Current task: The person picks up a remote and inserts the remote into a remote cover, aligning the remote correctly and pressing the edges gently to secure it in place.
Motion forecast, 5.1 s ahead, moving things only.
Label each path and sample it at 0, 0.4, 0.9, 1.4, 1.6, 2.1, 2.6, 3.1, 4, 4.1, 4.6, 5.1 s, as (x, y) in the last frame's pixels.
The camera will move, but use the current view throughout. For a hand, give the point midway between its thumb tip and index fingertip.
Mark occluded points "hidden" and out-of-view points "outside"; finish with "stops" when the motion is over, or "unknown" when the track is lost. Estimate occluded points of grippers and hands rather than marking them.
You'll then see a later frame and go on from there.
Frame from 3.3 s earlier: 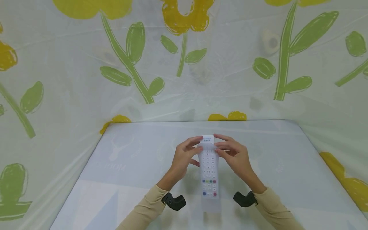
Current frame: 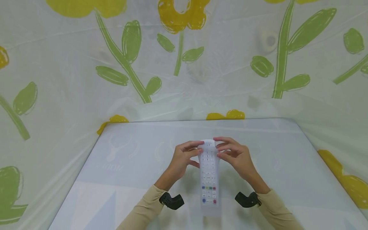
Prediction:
white remote control: (209, 173) (210, 176) (210, 175) (203, 175) (204, 177) (203, 173) (205, 174) (211, 167) (205, 164) (205, 165) (204, 161) (198, 161)
translucent remote cover: (209, 180) (210, 182) (210, 179) (203, 179) (204, 181) (203, 176) (205, 177) (212, 170) (205, 167) (205, 167) (204, 165) (198, 164)
right hand: (216, 152) (216, 153) (215, 144) (211, 148) (211, 147) (210, 149) (211, 151) (214, 145) (209, 143) stops

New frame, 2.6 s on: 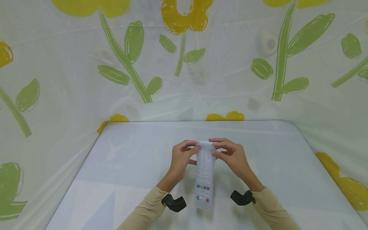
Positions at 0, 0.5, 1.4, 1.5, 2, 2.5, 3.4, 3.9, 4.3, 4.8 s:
white remote control: (205, 173) (211, 167) (205, 164) (205, 164) (204, 161) (198, 160) (204, 162) (204, 165) (205, 167) (201, 167)
translucent remote cover: (205, 176) (212, 170) (205, 166) (205, 167) (204, 164) (198, 164) (204, 166) (205, 169) (205, 171) (201, 170)
left hand: (198, 145) (198, 147) (206, 147) (205, 146) (201, 142) (197, 142) (196, 141) (197, 147) (196, 147) (198, 142)
right hand: (211, 151) (214, 145) (209, 143) (209, 143) (207, 142) (207, 141) (208, 139) (206, 143) stops

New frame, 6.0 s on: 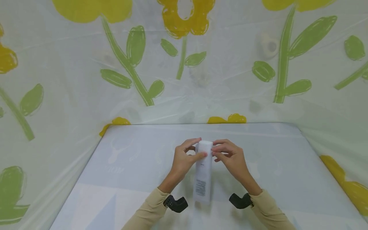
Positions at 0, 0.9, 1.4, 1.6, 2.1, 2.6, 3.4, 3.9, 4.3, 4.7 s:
right hand: (211, 153) (211, 139) (210, 140) (211, 143) (213, 146) (211, 143) (210, 149) (210, 146) stops

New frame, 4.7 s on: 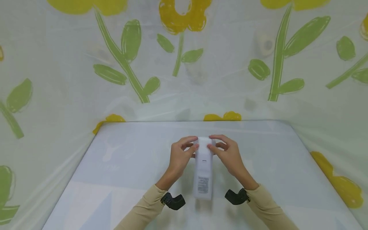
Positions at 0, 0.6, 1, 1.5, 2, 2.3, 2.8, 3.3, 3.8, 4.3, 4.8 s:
white remote control: (204, 167) (198, 168) (198, 167) (197, 169) (197, 169) (197, 169) (199, 168) (200, 168) (198, 170) (198, 170) (198, 173)
translucent remote cover: (204, 169) (198, 170) (198, 169) (197, 171) (197, 171) (197, 171) (199, 170) (200, 171) (198, 172) (198, 172) (198, 175)
left hand: (197, 143) (190, 143) (191, 142) (190, 142) (190, 142) (191, 142) (195, 144) (196, 145) (194, 145) (196, 147) (197, 150)
right hand: (207, 142) (202, 143) (202, 143) (202, 145) (201, 146) (202, 147) (204, 145) (203, 144) (204, 146) (206, 147) (208, 152)

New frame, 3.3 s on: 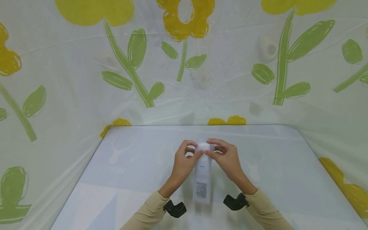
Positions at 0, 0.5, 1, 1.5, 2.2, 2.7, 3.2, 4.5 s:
translucent remote cover: (202, 174) (200, 175) (201, 176) (200, 178) (200, 178) (200, 176) (199, 176) (205, 167)
left hand: (199, 149) (197, 148) (199, 150) (200, 153) (200, 155) (198, 154) (197, 151) (203, 194)
right hand: (206, 147) (207, 149) (209, 150) (211, 156) (210, 159) (212, 151) (209, 150) (212, 143)

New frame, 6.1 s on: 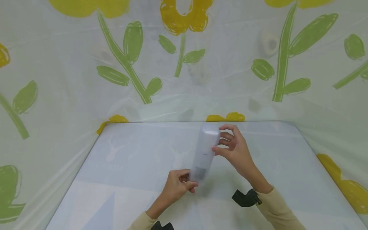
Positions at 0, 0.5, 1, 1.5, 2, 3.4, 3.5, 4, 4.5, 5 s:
white remote control: (204, 155) (205, 152) (206, 151) (205, 160) (202, 162) (203, 161) (203, 161) (202, 162) (201, 164) (200, 168)
translucent remote cover: (204, 155) (205, 153) (206, 151) (205, 160) (202, 162) (203, 161) (203, 161) (202, 162) (201, 164) (200, 168)
left hand: (198, 182) (198, 175) (197, 165) (187, 151) (189, 152) (193, 150) (193, 149) (193, 151) (193, 155) (193, 161)
right hand: (216, 139) (217, 141) (214, 150) (210, 161) (209, 170) (209, 155) (208, 155) (206, 157) (205, 160) (204, 165)

